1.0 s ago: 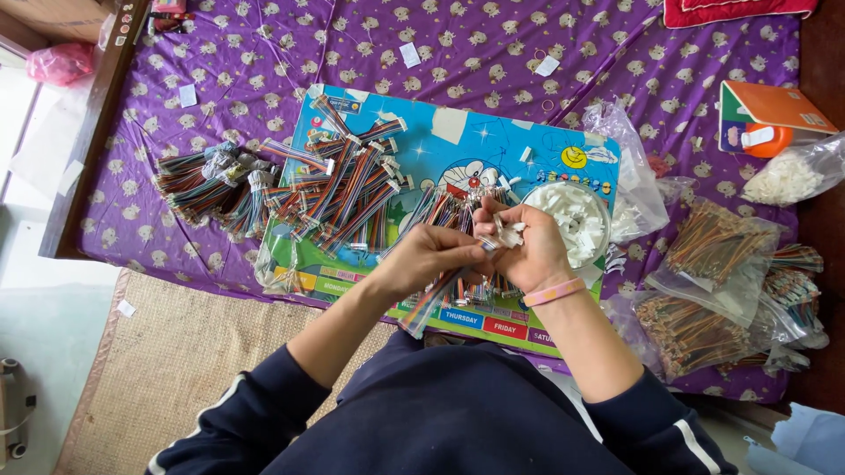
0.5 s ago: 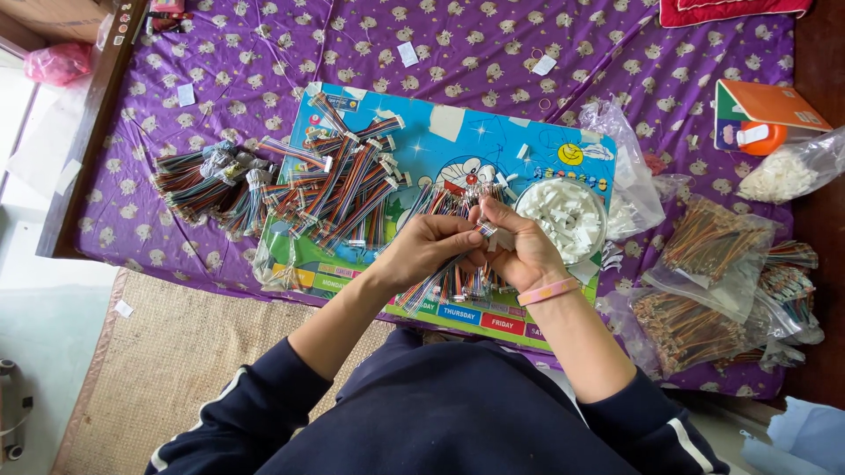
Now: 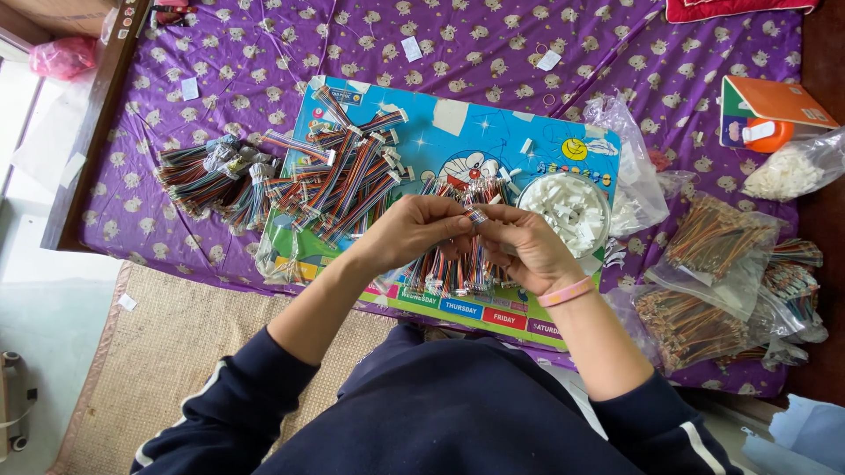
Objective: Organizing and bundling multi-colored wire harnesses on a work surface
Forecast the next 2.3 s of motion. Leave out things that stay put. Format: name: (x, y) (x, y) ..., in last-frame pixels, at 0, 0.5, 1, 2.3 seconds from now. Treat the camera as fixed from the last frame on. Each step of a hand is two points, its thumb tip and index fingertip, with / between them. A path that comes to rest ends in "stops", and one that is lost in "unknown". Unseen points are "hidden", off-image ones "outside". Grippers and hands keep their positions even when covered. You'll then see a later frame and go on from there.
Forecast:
small white plastic connectors: (483, 219) (483, 233) (479, 233) (475, 239)
left hand: (470, 222)/(475, 233) (466, 245)/(466, 252) (464, 247)/(464, 256) (462, 239)/(461, 254)
right hand: (479, 222)/(472, 211) (490, 238)/(480, 225) (485, 239)/(476, 227) (468, 246)/(470, 240)

